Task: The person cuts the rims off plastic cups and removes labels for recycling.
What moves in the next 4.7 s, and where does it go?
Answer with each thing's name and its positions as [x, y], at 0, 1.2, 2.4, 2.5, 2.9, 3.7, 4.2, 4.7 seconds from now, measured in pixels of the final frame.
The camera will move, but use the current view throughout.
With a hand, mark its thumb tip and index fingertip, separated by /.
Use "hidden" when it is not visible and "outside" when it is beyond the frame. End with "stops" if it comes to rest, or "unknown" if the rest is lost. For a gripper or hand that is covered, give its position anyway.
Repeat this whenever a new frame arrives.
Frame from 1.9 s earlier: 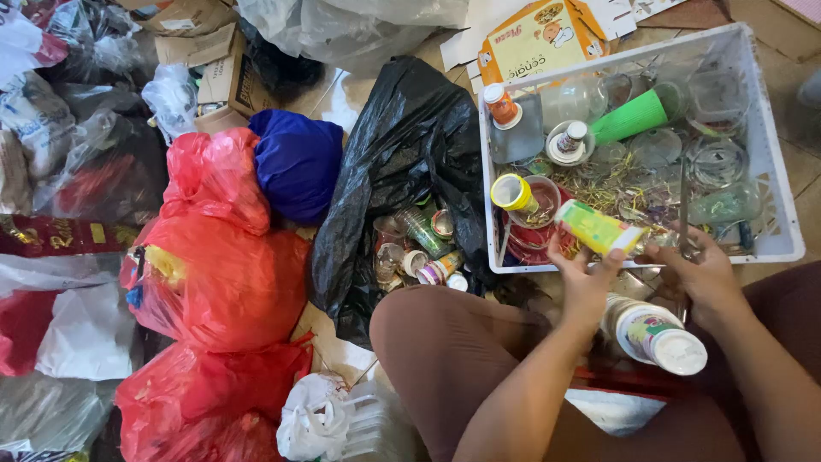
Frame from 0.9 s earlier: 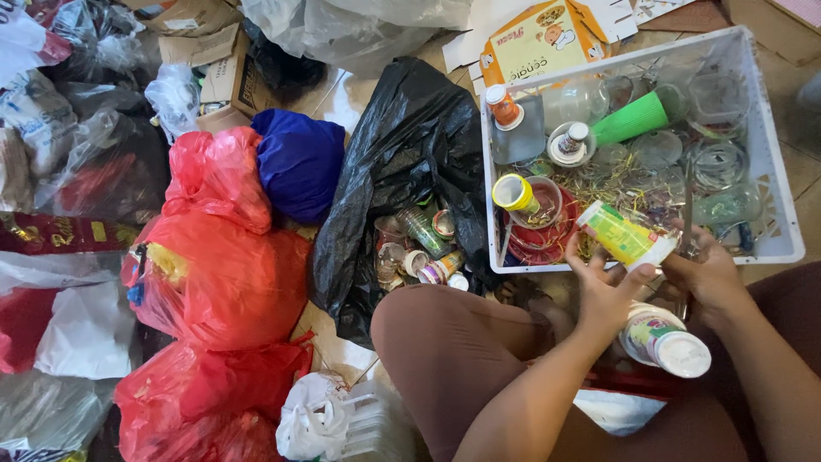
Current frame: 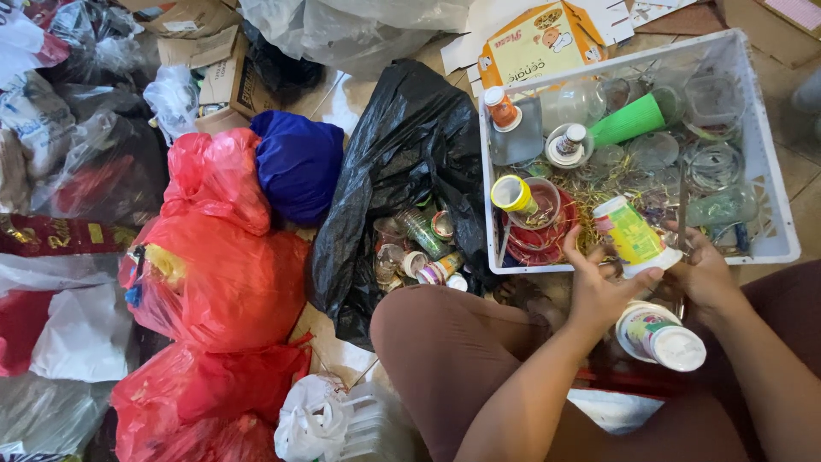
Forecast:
yellow-rimmed printed plastic cup: [634, 236] [607, 234] [629, 247] [627, 248] [647, 251] stops
kitchen knife: [682, 226] [702, 233] [695, 230] [691, 230] [698, 230] [699, 229] [694, 231] [692, 233]
left hand: [653, 278]/[580, 228] [633, 260]/[559, 229] [607, 251]/[599, 247] [606, 254]/[602, 248] [606, 254]/[598, 241] [585, 240]/[585, 257] [571, 239]/[577, 247] [573, 247]/[574, 243]
right hand: [658, 261]/[667, 224] [674, 260]/[709, 239] [668, 261]/[669, 258] [667, 262]/[668, 257] [678, 258]/[676, 252] stops

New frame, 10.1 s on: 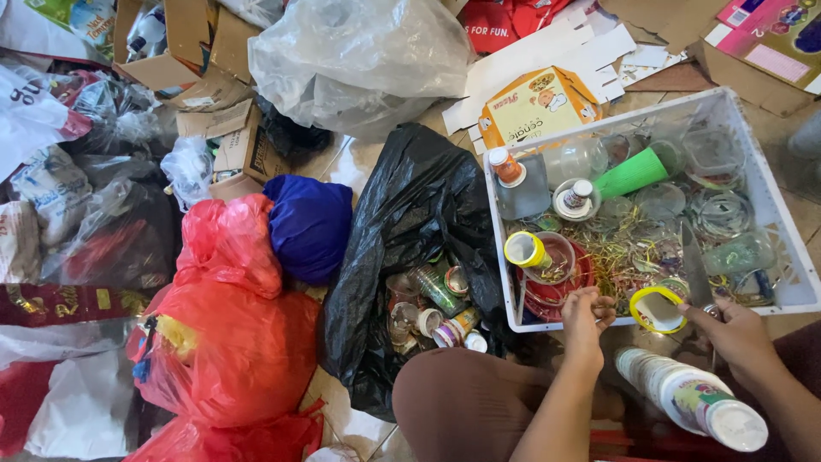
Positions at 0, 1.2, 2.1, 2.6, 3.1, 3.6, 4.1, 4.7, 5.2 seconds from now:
yellow-rimmed printed plastic cup: [659, 307] [664, 307] [665, 305] [666, 307] [668, 304] [656, 296] [650, 293] [644, 291] [626, 280]
kitchen knife: [697, 277] [700, 277] [700, 276] [702, 275] [705, 273] [699, 265] [696, 268] [693, 270] [722, 261]
left hand: [590, 298]/[592, 290] [593, 293]/[594, 286] [594, 292]/[596, 284] [595, 291]/[597, 284] [615, 296]/[611, 294] [619, 280]/[663, 333] [619, 275]/[674, 303] [624, 275]/[659, 286] [604, 268]/[645, 279]
right hand: [687, 311]/[690, 317] [692, 310]/[693, 317] [692, 308]/[696, 311] [693, 308]/[694, 312] [696, 306]/[698, 313] [691, 305]/[686, 301] [688, 305]/[686, 305] [688, 307]/[687, 305] [703, 302]/[701, 291]

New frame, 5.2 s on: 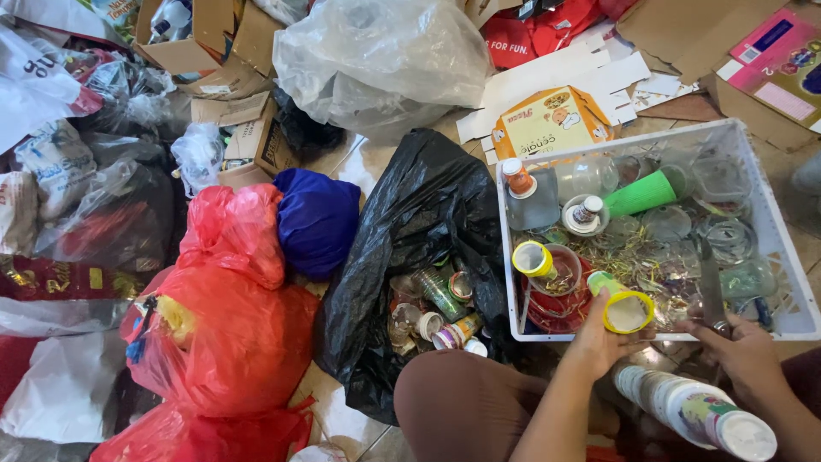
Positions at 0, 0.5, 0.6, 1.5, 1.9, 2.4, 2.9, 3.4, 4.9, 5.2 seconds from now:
yellow-rimmed printed plastic cup: [620, 303] [613, 296] [613, 296] [605, 291] [588, 287] [581, 285] [580, 283] [578, 284] [566, 280] [565, 280]
kitchen knife: [712, 291] [710, 290] [710, 290] [707, 292] [707, 294] [707, 292] [706, 292] [706, 291] [658, 297] [647, 307]
left hand: [599, 290]/[637, 304] [600, 287]/[631, 294] [600, 286]/[633, 293] [593, 281]/[622, 287] [582, 282]/[601, 283] [577, 280]/[594, 283] [576, 278]/[589, 283] [572, 279]/[589, 281] [553, 284]/[565, 269] [563, 291]/[567, 277]
right hand: [693, 330]/[690, 319] [693, 325]/[692, 314] [693, 325]/[694, 315] [691, 328]/[692, 324] [692, 330]/[695, 326] [694, 331]/[698, 331] [694, 329]/[700, 329] [691, 327]/[701, 326] [682, 321]/[678, 309] [673, 322]/[665, 312]

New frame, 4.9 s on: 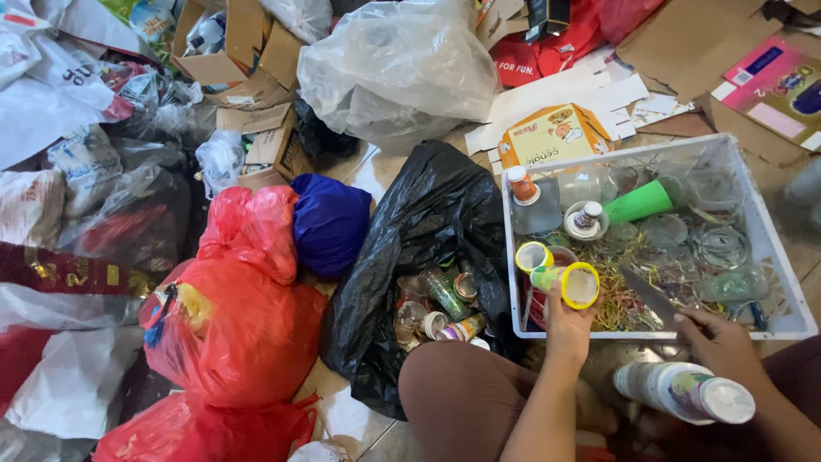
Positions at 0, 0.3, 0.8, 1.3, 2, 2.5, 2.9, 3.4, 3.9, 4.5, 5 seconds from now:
kitchen knife: [658, 303] [647, 311] [638, 322] [639, 323] [641, 319] [639, 319] [640, 321] [642, 320] [635, 333] [630, 335] [630, 338]
left hand: [555, 286]/[567, 273] [565, 293]/[569, 281] [563, 295]/[568, 285] [566, 291]/[568, 289] [563, 289]/[553, 286] [565, 291]/[553, 285] [563, 293]/[557, 288] [563, 295]/[556, 291] [560, 297]/[546, 289] stops
right hand: [681, 325]/[677, 314] [671, 326]/[665, 317] [666, 337]/[655, 322] [671, 344]/[651, 320] [672, 339]/[649, 315] [670, 338]/[654, 321] [672, 340]/[657, 323] [670, 340]/[651, 316] [666, 349]/[645, 329] [658, 351]/[637, 333] [655, 349]/[632, 330]

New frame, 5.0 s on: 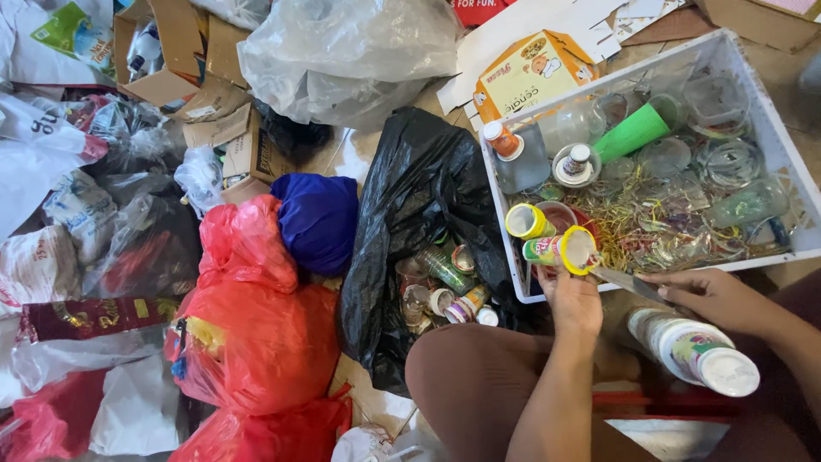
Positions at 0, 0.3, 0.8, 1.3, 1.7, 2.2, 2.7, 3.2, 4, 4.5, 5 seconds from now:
yellow-rimmed printed plastic cup: [562, 252] [563, 251] [580, 250] [639, 269] [641, 267] [553, 238] [561, 234] stops
kitchen knife: [640, 287] [637, 284] [684, 231] [674, 240] [671, 245] [645, 265] [643, 261] [643, 263] [645, 265] [639, 269] [639, 274]
left hand: [559, 260]/[543, 250] [563, 259]/[540, 261] [560, 258]/[577, 241] [610, 268]/[636, 261] [622, 262]/[645, 269] [551, 252]/[560, 244] [564, 251]/[551, 236] [560, 250]/[547, 239] [558, 249]/[549, 238] [558, 252]/[550, 240] [559, 251]/[558, 241]
right hand: [668, 297]/[642, 279] [667, 297]/[642, 282] [684, 271]/[689, 243] [674, 283]/[673, 272] [676, 284]/[685, 263] [672, 282]/[672, 267] [672, 281]/[653, 258] [670, 282]/[653, 260] [670, 284]/[653, 258] [664, 283]/[647, 261] [664, 287]/[643, 266]

